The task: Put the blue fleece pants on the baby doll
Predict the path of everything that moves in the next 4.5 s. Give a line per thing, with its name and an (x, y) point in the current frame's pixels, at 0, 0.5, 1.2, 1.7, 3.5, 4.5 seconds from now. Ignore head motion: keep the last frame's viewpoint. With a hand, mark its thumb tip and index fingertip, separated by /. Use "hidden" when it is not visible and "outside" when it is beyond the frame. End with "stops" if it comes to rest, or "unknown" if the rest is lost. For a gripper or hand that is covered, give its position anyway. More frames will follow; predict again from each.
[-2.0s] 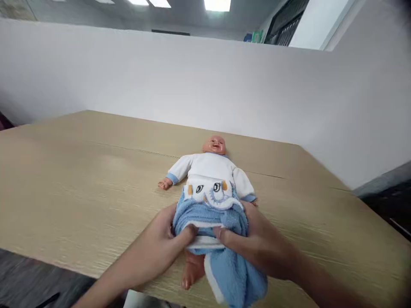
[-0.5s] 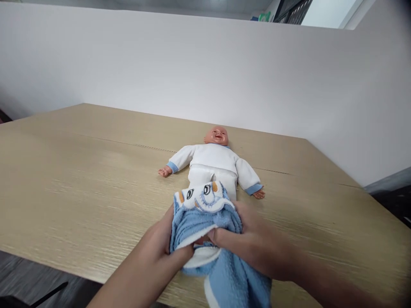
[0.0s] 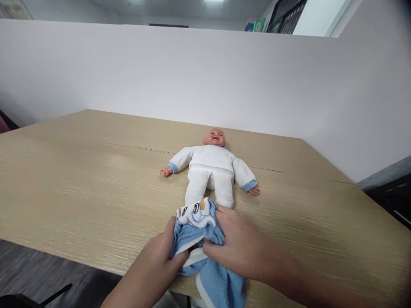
blue fleece pants: (204, 241) (203, 243) (207, 213) (212, 220) (234, 222) (227, 217)
left hand: (185, 246)/(188, 222) (189, 249)/(189, 228) (181, 206)/(186, 198) (185, 214)/(186, 190) (221, 228)/(231, 219) (211, 223)/(230, 219)
right hand: (207, 240)/(202, 231) (206, 247)/(201, 232) (203, 218)/(207, 207) (231, 199)/(229, 194) unknown

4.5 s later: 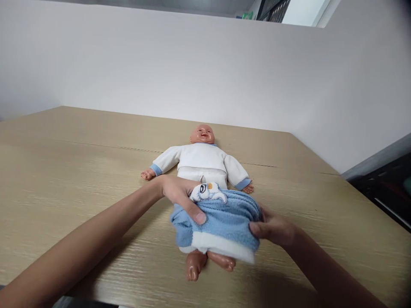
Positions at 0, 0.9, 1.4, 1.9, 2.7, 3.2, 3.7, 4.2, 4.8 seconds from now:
blue fleece pants: (216, 222) (217, 229) (220, 244) (222, 248) (227, 233) (222, 227) (205, 212) (201, 213) (198, 197)
left hand: (197, 232)/(220, 223) (220, 222)/(224, 218) (219, 242)/(220, 217) (213, 246)/(220, 213) (220, 245)/(226, 210) (213, 242)/(214, 218) (192, 194)/(186, 190) (181, 193)/(178, 191) (186, 159)/(182, 165)
right hand: (250, 232)/(215, 206) (221, 233)/(211, 227) unknown

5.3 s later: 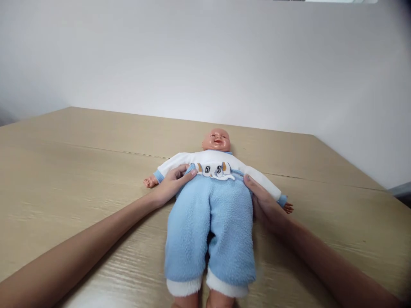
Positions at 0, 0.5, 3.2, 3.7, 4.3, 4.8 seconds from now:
blue fleece pants: (211, 218) (212, 222) (206, 223) (207, 223) (213, 223) (211, 229)
left hand: (198, 170)/(198, 176) (188, 175)/(189, 178) (177, 180)/(178, 181) (194, 164)/(190, 172) (188, 174)/(185, 184) (186, 178)/(183, 186)
right hand: (243, 173)/(232, 175) (245, 183)/(235, 184) (249, 195)/(244, 192) (237, 182)/(240, 187) (251, 182)/(242, 185) (243, 190)/(237, 193)

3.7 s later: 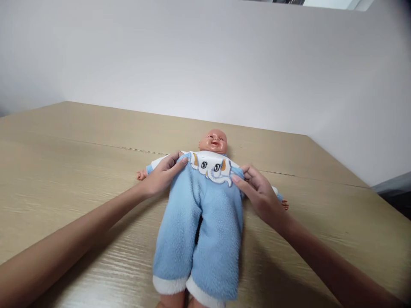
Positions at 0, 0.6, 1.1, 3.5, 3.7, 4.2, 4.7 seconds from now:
blue fleece pants: (202, 214) (209, 215) (206, 221) (211, 214) stops
left hand: (191, 159)/(187, 168) (185, 169)/(182, 179) (183, 172)/(180, 180) (181, 179)/(174, 181) (174, 176)/(170, 178) (180, 170)/(181, 171) (184, 167)/(182, 172)
right hand: (232, 176)/(235, 181) (245, 177)/(237, 180) (237, 185)/(232, 188) (241, 185)/(237, 193) (243, 185)/(241, 195) (243, 186)/(238, 182) (252, 179)/(244, 182)

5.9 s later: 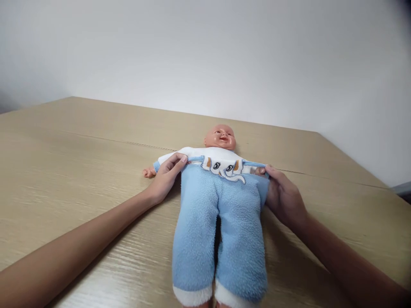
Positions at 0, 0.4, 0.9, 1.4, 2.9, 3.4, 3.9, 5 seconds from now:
blue fleece pants: (220, 216) (218, 211) (215, 203) (218, 205) (219, 207) (218, 206) (217, 206) (217, 211)
left hand: (189, 157)/(187, 166) (188, 157)/(187, 163) (187, 161)/(186, 164) (181, 175)/(183, 169) unknown
right hand: (264, 162)/(263, 174) (224, 136)/(227, 139) (179, 160)/(175, 161) (198, 145)/(187, 141) (204, 146)/(209, 150) (209, 143)/(211, 147) (206, 144)/(208, 146) (212, 152)/(215, 158)

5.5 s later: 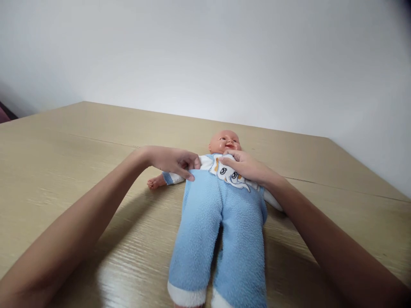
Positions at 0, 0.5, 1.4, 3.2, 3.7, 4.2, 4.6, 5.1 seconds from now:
left hand: (194, 182)/(197, 174) (213, 157)/(212, 154) (264, 179)/(260, 176) (249, 158)/(248, 158) (241, 155)/(245, 153) (241, 163)/(246, 162) (247, 165)/(250, 165) (266, 175)/(260, 175)
right hand: (216, 158)/(225, 166) (239, 169)/(247, 159) (289, 182)/(293, 174) unknown

